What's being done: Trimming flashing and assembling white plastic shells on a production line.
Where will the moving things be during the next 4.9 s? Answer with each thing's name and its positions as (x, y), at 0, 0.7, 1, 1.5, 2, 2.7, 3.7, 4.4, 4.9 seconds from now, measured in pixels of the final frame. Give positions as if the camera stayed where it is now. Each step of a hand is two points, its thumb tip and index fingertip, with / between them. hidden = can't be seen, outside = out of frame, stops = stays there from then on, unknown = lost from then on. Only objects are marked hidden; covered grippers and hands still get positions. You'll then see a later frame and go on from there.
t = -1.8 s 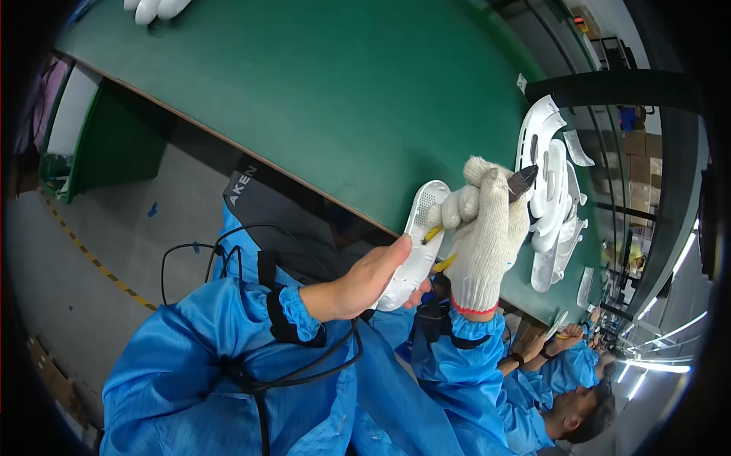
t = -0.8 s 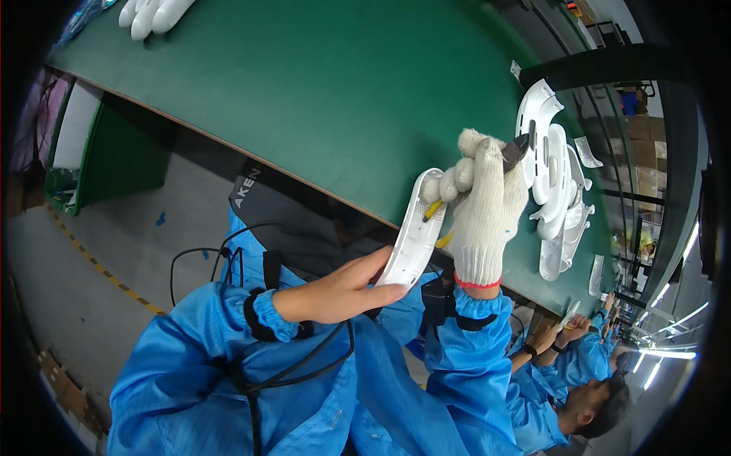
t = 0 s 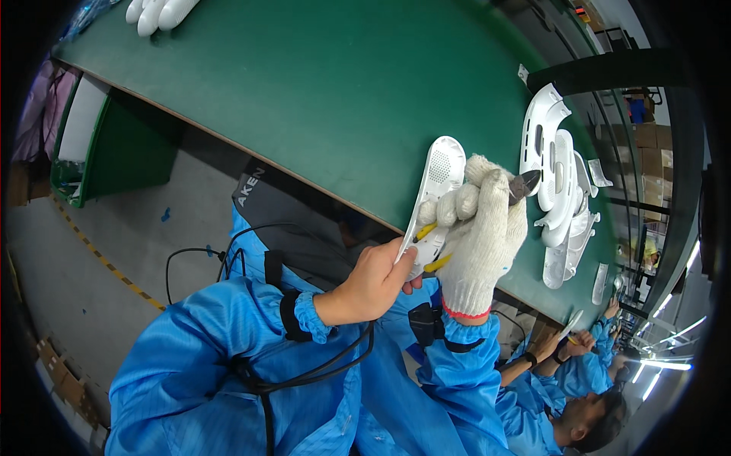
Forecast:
yellow-handled cutting pliers: (484, 210) (491, 206) (487, 207) (489, 207) (536, 270) (535, 159) (489, 140) (485, 137) (511, 136)
curved white plastic shell: (432, 207) (429, 212) (429, 213) (428, 214) (460, 253) (441, 94) (579, 137) stops
curved white plastic shell: hidden hidden hidden hidden hidden outside outside outside (454, 37)
left hand: (412, 248)/(421, 263) (412, 249)/(419, 266) (411, 250)/(417, 267) (410, 253)/(416, 265) (393, 274)/(419, 230) (373, 103)/(403, 78) outside outside (389, 14)/(411, 7)
right hand: (502, 175)/(476, 167) (500, 171)/(472, 164) (494, 171)/(470, 169) (502, 175)/(479, 169) (539, 255)/(538, 204) (546, 126)/(527, 114) (481, 118)/(463, 110) (479, 115)/(458, 107) (528, 112)/(508, 104)

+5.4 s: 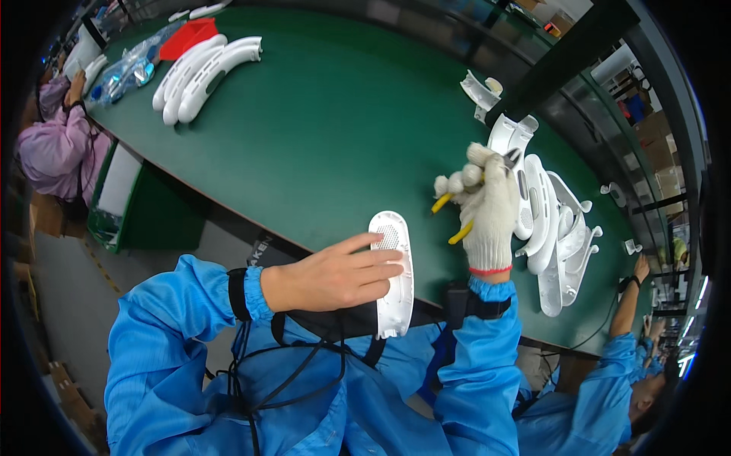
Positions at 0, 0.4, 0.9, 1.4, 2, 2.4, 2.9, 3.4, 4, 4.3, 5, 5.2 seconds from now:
yellow-handled cutting pliers: (483, 187) (431, 226) (433, 235) (434, 252) (422, 252) (417, 242) (419, 237) (420, 236) (439, 240) (446, 253) stops
curved white plastic shell: (394, 277) (369, 295) (373, 290) (363, 294) (351, 292) (344, 289) (345, 283) (343, 280) (353, 284) (358, 282) stops
left hand: (373, 290)/(372, 286) (374, 307)/(380, 301) (393, 307)/(415, 299) (377, 274)/(414, 302) (378, 276)/(409, 313) (378, 275)/(406, 315) (380, 277)/(406, 317) (379, 279)/(406, 324) stops
right hand: (497, 157)/(472, 155) (435, 191)/(417, 190) (429, 203)/(417, 197) (441, 223)/(419, 221) (428, 225)/(414, 224) (409, 209)/(402, 213) (413, 202)/(402, 215) (417, 199)/(403, 213) (444, 199)/(425, 212) (456, 216)/(435, 226) (452, 212)/(431, 221) (453, 212)/(432, 221)

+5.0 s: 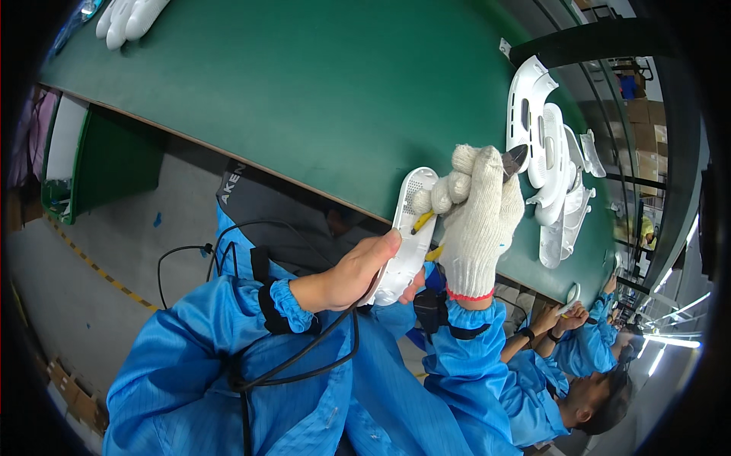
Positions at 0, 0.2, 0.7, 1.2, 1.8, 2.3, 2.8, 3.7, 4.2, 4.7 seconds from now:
yellow-handled cutting pliers: (477, 194) (482, 195) (479, 190) (481, 174) (481, 210) (477, 205) (479, 203) (479, 200) (475, 193) (475, 201)
curved white plastic shell: (408, 242) (409, 239) (403, 239) (400, 231) (422, 203) (425, 206) (426, 206) (417, 207) (412, 201) (410, 199)
left hand: (392, 225)/(425, 269) (391, 223)/(423, 269) (386, 218)/(424, 259) (375, 284)/(393, 262) (402, 237)/(414, 241) (402, 240)/(414, 243) (402, 240)/(413, 247) (398, 241)/(407, 245) (397, 236)/(403, 242) (396, 237)/(404, 239)
right hand: (494, 152)/(463, 156) (495, 152)/(464, 157) (491, 145)/(464, 150) (502, 132)/(468, 131) (508, 166)/(478, 164) (502, 163)/(471, 158) (505, 162)/(474, 158) (494, 159)/(469, 159) (495, 152)/(468, 154) (500, 163)/(475, 156)

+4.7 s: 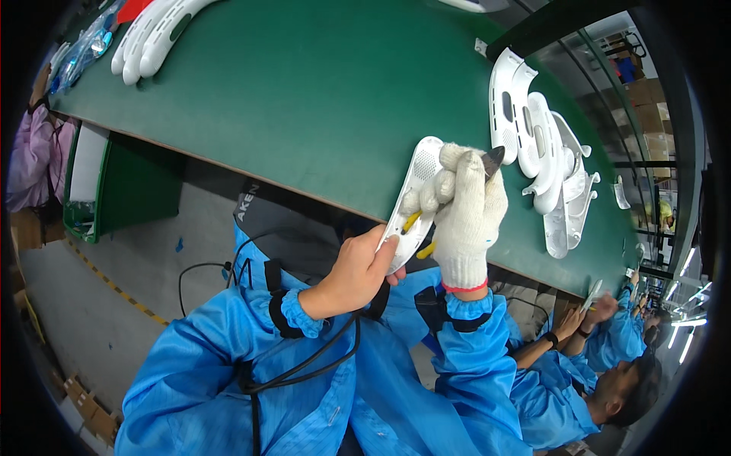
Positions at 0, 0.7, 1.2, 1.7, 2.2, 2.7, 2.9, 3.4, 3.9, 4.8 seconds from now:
yellow-handled cutting pliers: (460, 195) (447, 117) (439, 119) (439, 115) (441, 120) (443, 121) (442, 119) (452, 113) (479, 159) (427, 173)
curved white plastic shell: (411, 207) (370, 15) outside (486, 17) stops
curved white plastic shell: hidden outside outside outside outside outside outside (325, 176) (361, 198) (385, 220)
left hand: (395, 240)/(405, 243) (288, 58)/(301, 45) outside outside outside outside outside (342, 100)/(310, 113) (390, 125)/(389, 103) (372, 257)/(387, 258)
right hand: (479, 155)/(455, 153) (445, 80)/(426, 90) (433, 87)/(416, 96) (434, 84)/(414, 94) (431, 90)/(414, 99) (435, 88)/(415, 96) (440, 84)/(418, 93) (459, 80)/(438, 83) (496, 120)/(469, 118) (424, 132)/(405, 131)

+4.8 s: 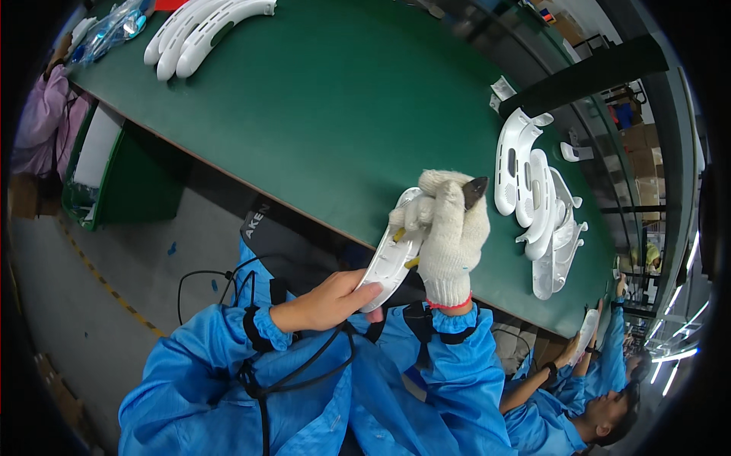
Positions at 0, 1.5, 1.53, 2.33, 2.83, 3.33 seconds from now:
yellow-handled cutting pliers: (443, 217) (433, 197) (433, 197) (440, 197) (451, 209) (447, 206)
left hand: (379, 285)/(390, 287) (376, 250)/(409, 289) (377, 251)/(409, 289) (379, 248)/(410, 284) (385, 254)/(418, 284) (386, 260)/(416, 291)
right hand: (446, 182)/(428, 178) (440, 154)/(419, 168) (439, 155)/(420, 168) (447, 151)/(426, 163) (456, 166)/(438, 179) (452, 163)/(437, 174)

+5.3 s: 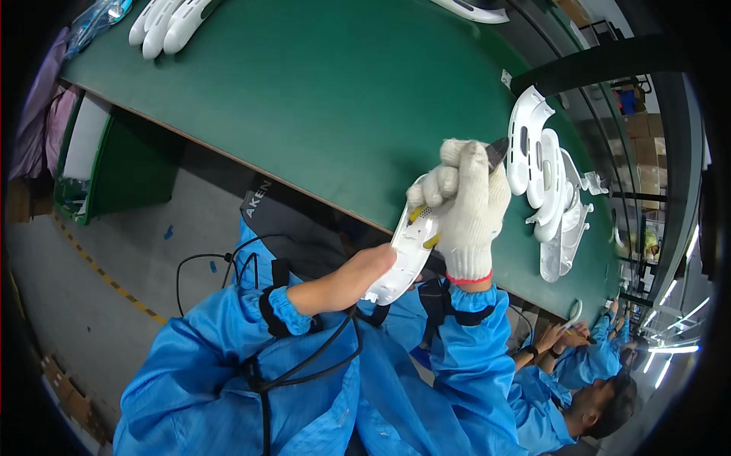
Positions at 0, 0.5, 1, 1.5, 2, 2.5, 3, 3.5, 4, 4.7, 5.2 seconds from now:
yellow-handled cutting pliers: (466, 186) (486, 202) (476, 212) (469, 207) (474, 207) (470, 211) (476, 205) (471, 204) (471, 202) (475, 209) (490, 173)
curved white plastic shell: (409, 246) (421, 219) (422, 218) (422, 218) (424, 218) (421, 220) (423, 218) (421, 220) (422, 218) (423, 216) (416, 204)
left hand: (394, 248)/(416, 261) (402, 250)/(409, 264) (402, 249)/(410, 265) (403, 252)/(408, 267) (402, 250)/(409, 268) (403, 255)/(407, 274) (403, 252)/(404, 271) (402, 252)/(403, 273) (402, 251)/(402, 272) (401, 249)/(403, 269) (390, 262)/(391, 241)
right hand: (476, 145)/(450, 149) (504, 160)/(474, 161) (493, 174)/(464, 175) (483, 167)/(461, 168) (492, 163)/(466, 168) (482, 172)/(461, 175) (485, 165)/(460, 174) (482, 158)/(457, 169) (483, 165)/(462, 167) (491, 169)/(465, 176) (502, 133)/(471, 132)

